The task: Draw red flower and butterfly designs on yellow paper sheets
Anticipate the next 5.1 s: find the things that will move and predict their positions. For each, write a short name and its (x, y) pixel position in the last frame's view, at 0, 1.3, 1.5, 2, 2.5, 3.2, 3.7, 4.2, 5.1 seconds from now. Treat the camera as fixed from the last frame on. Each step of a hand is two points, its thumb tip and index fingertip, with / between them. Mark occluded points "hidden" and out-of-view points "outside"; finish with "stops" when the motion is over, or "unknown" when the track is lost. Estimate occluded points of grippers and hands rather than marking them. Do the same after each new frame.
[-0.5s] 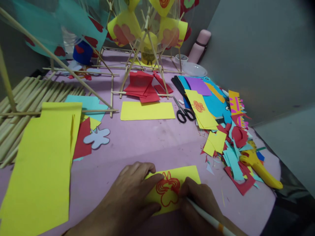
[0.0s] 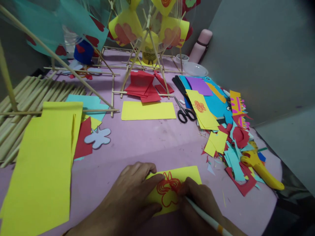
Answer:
white marker with red tip: (206, 216) (199, 216) (200, 215) (204, 215) (205, 216) (206, 216) (207, 218) (201, 216) (205, 219)

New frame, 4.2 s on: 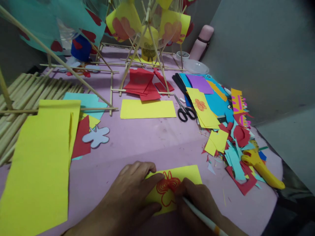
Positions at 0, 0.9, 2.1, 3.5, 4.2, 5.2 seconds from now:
white marker with red tip: (201, 216) (205, 219) (203, 221) (200, 222) (208, 222) (220, 213)
right hand: (181, 197)/(179, 202) (181, 200)/(184, 206) (182, 202)/(181, 210) (179, 202)/(177, 211) (184, 201)/(186, 211) (186, 193)/(193, 199)

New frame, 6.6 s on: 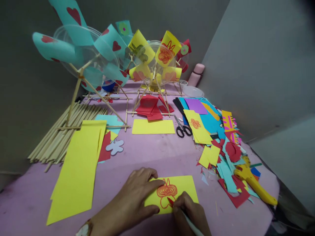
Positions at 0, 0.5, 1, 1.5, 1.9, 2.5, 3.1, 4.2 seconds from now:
white marker with red tip: (190, 224) (190, 224) (189, 223) (189, 224) (188, 225) (189, 228) (187, 227) (185, 228)
right hand: (175, 205)/(178, 213) (174, 207)/(178, 213) (173, 207)/(177, 212) (174, 206)/(177, 212) (173, 208)/(175, 213) (174, 210)/(172, 215) (173, 210)/(171, 213) (175, 215)/(170, 217)

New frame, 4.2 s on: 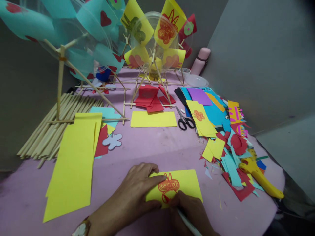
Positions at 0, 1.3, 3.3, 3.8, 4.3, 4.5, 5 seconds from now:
white marker with red tip: (188, 223) (191, 226) hidden hidden (200, 205) (197, 214) (190, 216)
right hand: (177, 209)/(172, 211) (180, 213)/(174, 219) unknown

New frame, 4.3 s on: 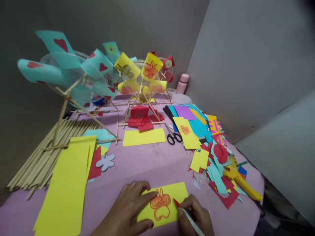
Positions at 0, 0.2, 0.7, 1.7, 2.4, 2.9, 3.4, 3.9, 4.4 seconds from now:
white marker with red tip: (192, 222) (190, 232) (184, 235) outside outside outside outside outside outside
right hand: (179, 213)/(182, 219) (178, 217)/(181, 226) (173, 225)/(173, 230) (173, 227)/(171, 229) (176, 224)/(175, 228) (180, 227)/(179, 231) (182, 232)/outside (181, 235)/outside (177, 232)/outside

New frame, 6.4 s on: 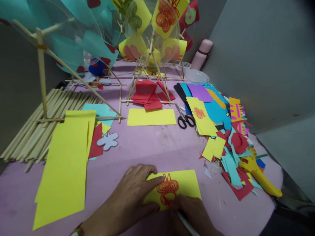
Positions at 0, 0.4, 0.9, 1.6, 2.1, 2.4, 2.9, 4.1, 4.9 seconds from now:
white marker with red tip: (187, 224) (187, 225) (189, 225) (193, 224) (191, 223) (192, 223) (193, 223) (196, 223) (195, 225)
right hand: (177, 209)/(173, 218) (178, 213)/(174, 220) (182, 214)/(175, 218) (183, 208)/(180, 216) (182, 207)/(177, 212) (183, 209)/(179, 212) (184, 209)/(180, 211) (186, 210)/(185, 213) (186, 208)/(185, 215)

